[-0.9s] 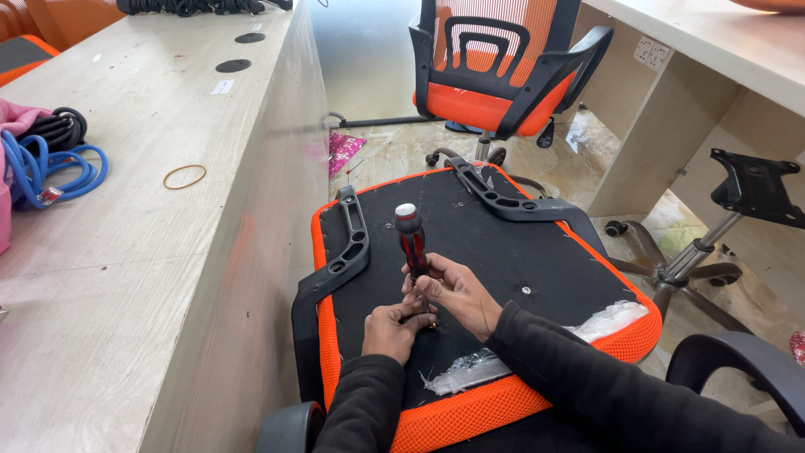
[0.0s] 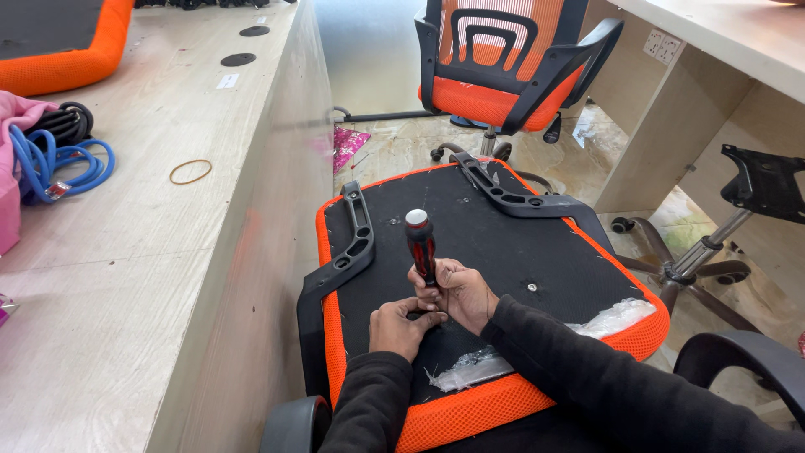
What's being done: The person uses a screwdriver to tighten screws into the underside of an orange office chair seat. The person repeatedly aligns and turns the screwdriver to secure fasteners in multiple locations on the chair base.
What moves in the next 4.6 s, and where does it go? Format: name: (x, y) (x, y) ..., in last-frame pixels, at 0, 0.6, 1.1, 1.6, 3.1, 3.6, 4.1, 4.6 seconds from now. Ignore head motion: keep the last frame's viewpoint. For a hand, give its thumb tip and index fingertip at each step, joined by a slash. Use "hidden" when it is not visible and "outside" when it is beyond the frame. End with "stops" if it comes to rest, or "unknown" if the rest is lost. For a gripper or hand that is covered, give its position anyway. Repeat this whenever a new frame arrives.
red and black screwdriver: (425, 262) (414, 265) (425, 260) (410, 267) (416, 250) (420, 244) (414, 250) (421, 248)
right hand: (429, 255)/(416, 279) (431, 258)/(419, 290) (418, 260)/(412, 273) (425, 257)/(417, 289) (426, 263)/(409, 266) (425, 274)/(412, 259) (424, 287)/(423, 252) (423, 286)/(422, 270)

